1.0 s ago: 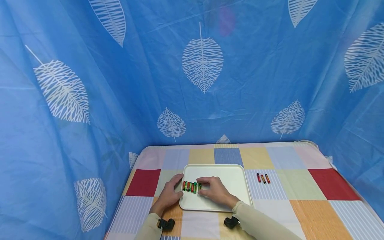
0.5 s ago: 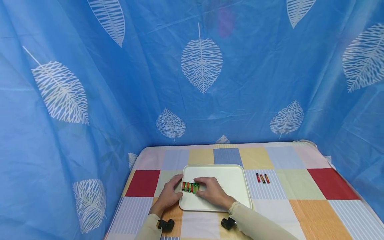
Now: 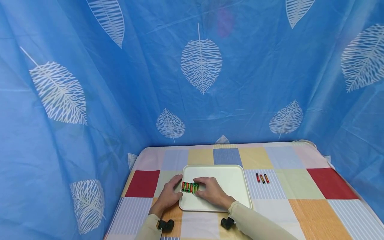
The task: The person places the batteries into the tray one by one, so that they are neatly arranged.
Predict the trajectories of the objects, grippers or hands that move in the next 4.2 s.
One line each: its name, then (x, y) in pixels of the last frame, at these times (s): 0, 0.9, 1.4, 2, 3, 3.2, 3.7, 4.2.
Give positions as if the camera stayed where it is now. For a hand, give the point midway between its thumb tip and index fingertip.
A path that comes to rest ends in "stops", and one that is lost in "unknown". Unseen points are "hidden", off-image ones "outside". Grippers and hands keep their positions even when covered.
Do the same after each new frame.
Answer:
right hand: (195, 188) (199, 188) (210, 185) (229, 183) (267, 173) (270, 173) (271, 176) (268, 177)

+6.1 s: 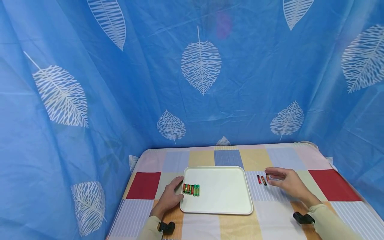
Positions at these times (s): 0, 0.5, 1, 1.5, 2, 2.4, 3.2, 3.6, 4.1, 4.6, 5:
orange and black battery: (268, 177) (258, 177) (248, 178) (234, 180) (217, 181) (206, 180) (191, 184) (183, 186) stops
right hand: (268, 176) (259, 176) (249, 177) (235, 178) (217, 179) (206, 179) (190, 185) (185, 184) stops

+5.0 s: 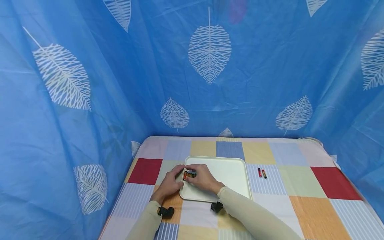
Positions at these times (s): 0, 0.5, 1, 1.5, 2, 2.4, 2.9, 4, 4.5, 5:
right hand: (186, 174) (199, 173) (215, 173) (233, 174) (250, 172) (262, 172) (271, 171) (269, 173) (264, 171) (264, 171)

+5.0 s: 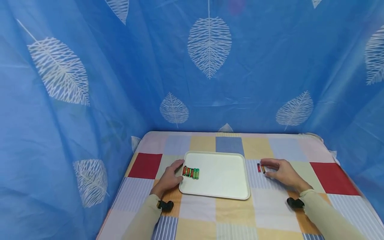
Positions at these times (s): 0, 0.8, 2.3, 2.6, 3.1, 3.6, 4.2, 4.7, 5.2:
copper and black battery: (263, 169) (263, 168) (263, 168) (259, 168) (245, 169) (231, 169) (216, 168) (208, 168) (199, 167)
right hand: (264, 168) (264, 168) (265, 167) (258, 167) (246, 169) (232, 170) (217, 168) (208, 167) (200, 167)

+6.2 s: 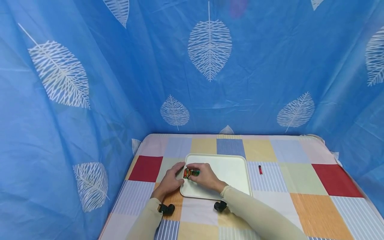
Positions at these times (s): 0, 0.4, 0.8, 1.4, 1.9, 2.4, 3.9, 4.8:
right hand: (189, 173) (188, 173) (187, 174) (194, 170) (210, 169) (226, 169) (271, 167) (267, 169)

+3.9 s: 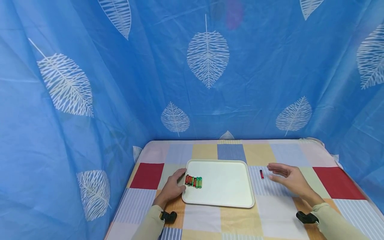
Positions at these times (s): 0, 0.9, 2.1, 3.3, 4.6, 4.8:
red and black battery: (262, 174) (262, 174) (260, 181) (260, 178) (224, 178) (215, 179)
right hand: (272, 171) (267, 173) (261, 179) (261, 177) (226, 178) (216, 179)

